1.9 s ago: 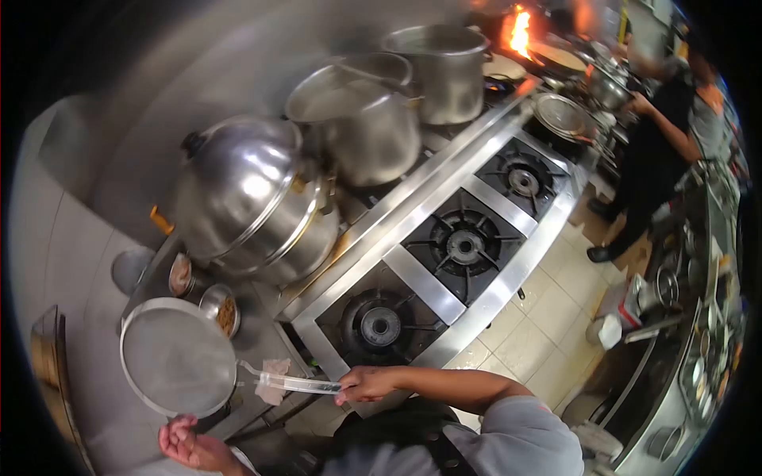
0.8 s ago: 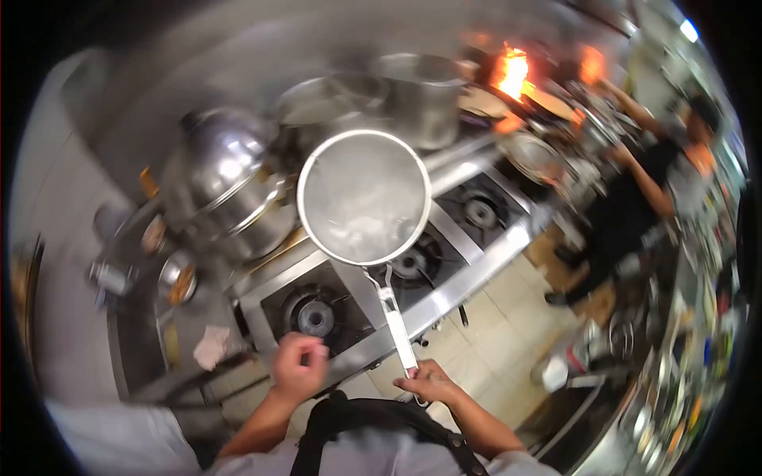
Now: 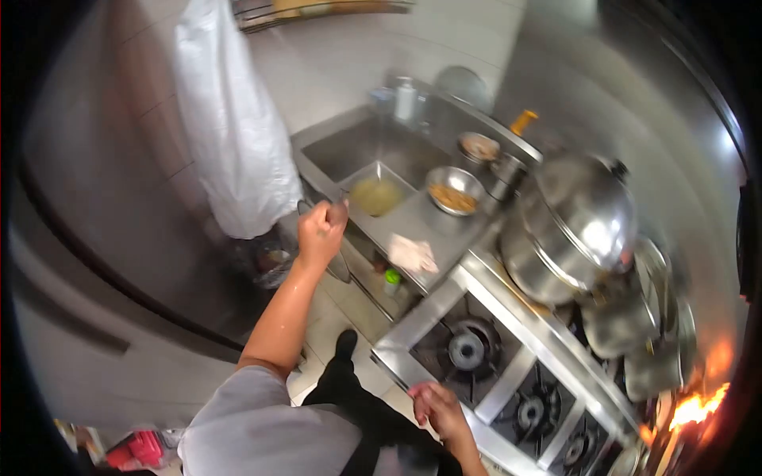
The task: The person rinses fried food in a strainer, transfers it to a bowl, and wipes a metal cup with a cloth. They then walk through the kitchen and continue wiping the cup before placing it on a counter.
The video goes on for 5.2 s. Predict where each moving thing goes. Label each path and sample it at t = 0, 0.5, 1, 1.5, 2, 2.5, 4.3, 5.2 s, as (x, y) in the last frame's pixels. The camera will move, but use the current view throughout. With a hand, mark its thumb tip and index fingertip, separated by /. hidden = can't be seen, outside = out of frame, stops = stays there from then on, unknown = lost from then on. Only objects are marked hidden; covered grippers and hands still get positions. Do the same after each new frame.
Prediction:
long-handled mesh strainer: (326, 248) (293, 177) (227, 138) (223, 149) (218, 131) (223, 115) (262, 104) (262, 104)
steel bowl of fried food: (454, 192) (454, 192) (454, 192) (454, 192) (454, 192) (454, 192) (454, 192) (459, 298)
left hand: (348, 203)/(333, 220) (290, 89)/(287, 103) (221, 75)/(221, 86) (231, 63)/(229, 80) (214, 46)/(213, 66) (217, 27)/(216, 47) (382, 151)/(381, 150) (429, 276)/(432, 271)
right hand: (427, 387)/(411, 391) (415, 262)/(410, 268) (370, 236)/(370, 241) (358, 218)/(361, 224) (355, 223)/(359, 225) (351, 209)/(353, 219) (398, 247)/(398, 255) (481, 358)/(468, 360)

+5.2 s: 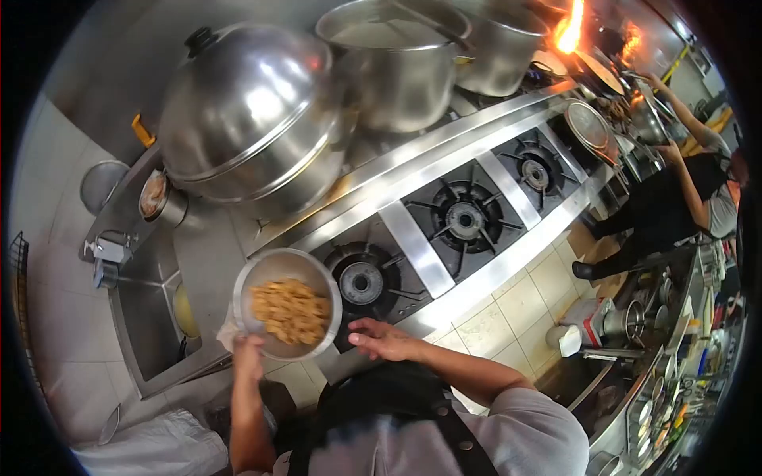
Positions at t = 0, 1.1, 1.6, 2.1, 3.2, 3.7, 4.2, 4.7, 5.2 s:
steel bowl of fried food: (287, 305) (531, 193) stops
left hand: (256, 336)/(252, 326) (163, 339)/(169, 336) (134, 266)/(135, 263) unknown
right hand: (354, 333)/(357, 332) (384, 262)/(388, 268) (385, 336)/(390, 334) unknown

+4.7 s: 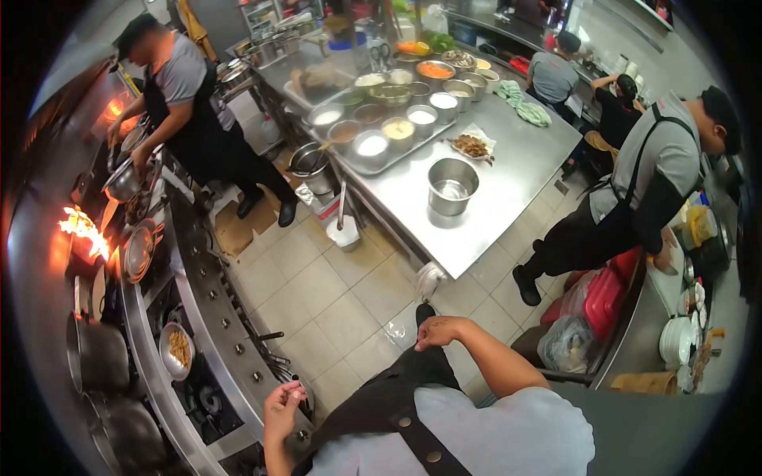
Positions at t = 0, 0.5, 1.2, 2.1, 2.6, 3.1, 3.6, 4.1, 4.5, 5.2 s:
metal cup: (452, 187) (450, 185) (304, 252) outside outside hidden hidden outside outside hidden
left hand: (297, 387)/(297, 380) (402, 219)/(400, 226) (299, 257)/(253, 256) outside unknown
right hand: (418, 341)/(425, 336) (475, 183)/(481, 196) (337, 242)/(335, 255) (266, 462)/(268, 458) outside outside unknown

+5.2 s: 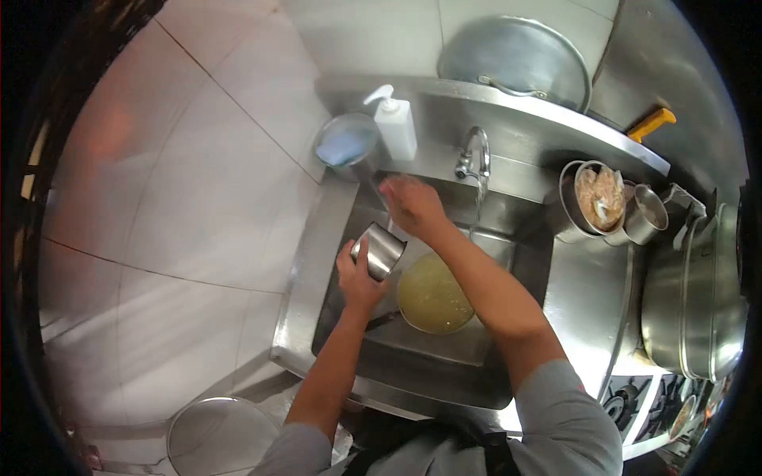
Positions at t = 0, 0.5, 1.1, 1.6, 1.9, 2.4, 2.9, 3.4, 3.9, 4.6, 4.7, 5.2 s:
metal cup: (380, 251) (336, 241) (467, 286) (445, 283) (387, 299) (339, 296) (352, 302) (327, 282) (369, 229) (378, 229) (375, 231) (392, 227)
blue-green sponge: (343, 146) (332, 135) (476, 284) (416, 303) (374, 314) (334, 283) (358, 279) (339, 189) (341, 147) stops
left hand: (382, 266)/(364, 235) (319, 243)/(295, 236) (456, 283)/(445, 261) (433, 271)/(418, 253) (386, 275)/(379, 259) (317, 289)/(306, 270) (330, 287)/(320, 272) (297, 281)/(297, 277) (335, 224)/(335, 225) (354, 223)/(349, 219) (349, 224)/(348, 218) (367, 222)/(364, 218)
right hand: (390, 192)/(388, 185) (344, 136)/(344, 131) (447, 295)/(445, 285) (430, 280)/(435, 268) (388, 340)/(375, 309) (350, 332)/(335, 316) (367, 330)/(351, 314) (315, 196)/(324, 182) (450, 150)/(440, 155) (505, 158)/(503, 165) (498, 155)/(492, 159) (494, 155)/(487, 158)

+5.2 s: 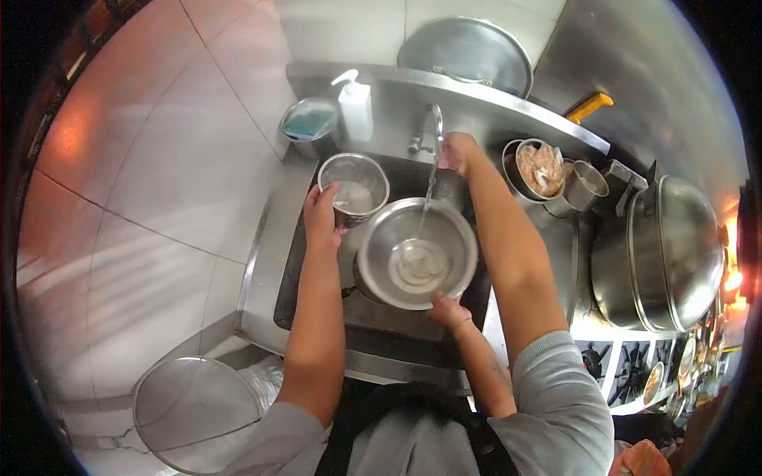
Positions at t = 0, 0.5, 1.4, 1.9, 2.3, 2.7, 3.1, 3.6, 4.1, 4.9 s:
metal cup: (352, 188) (337, 184) (328, 181) (342, 182) (399, 190) (429, 189) (418, 200) (432, 209) (412, 200) (423, 214)
left hand: (332, 181)/(327, 182) (317, 179)/(315, 183) (311, 180)/(304, 177) (328, 178)/(307, 172) (381, 178)/(375, 182) (412, 191)/(415, 193) (404, 183)/(398, 191) (426, 188)/(427, 173) (400, 171)/(395, 183) (414, 180)/(413, 208)
right hand: (443, 131)/(437, 134) (461, 129)/(457, 134) (442, 146)/(440, 152) (449, 142)/(453, 148) (427, 153)/(423, 158) (418, 162)/(414, 169) (428, 213)/(432, 206) (430, 165)/(436, 171) (410, 178)/(415, 173) (420, 193)/(431, 195)

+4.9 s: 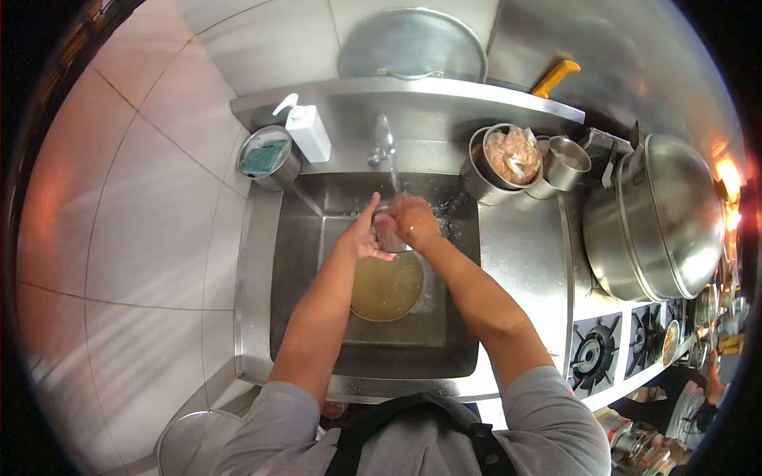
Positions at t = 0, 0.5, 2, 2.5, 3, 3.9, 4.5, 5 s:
metal cup: (394, 230) (398, 205) (402, 226) (413, 273) (457, 331) (408, 323) (521, 388) (578, 421)
left hand: (378, 196)/(385, 223) (380, 199)/(376, 191) (372, 193)/(370, 191) (389, 154)/(378, 155) (378, 208)/(357, 194) (405, 334)/(402, 328) (559, 357)/(549, 353) (600, 396)/(587, 389)
right hand: (386, 210)/(399, 208) (380, 190)/(373, 195) (406, 240)/(403, 235) (419, 271)/(420, 264) (489, 324)/(465, 326) (617, 397)/(608, 394) (576, 445)/(571, 445) (579, 445)/(576, 446)

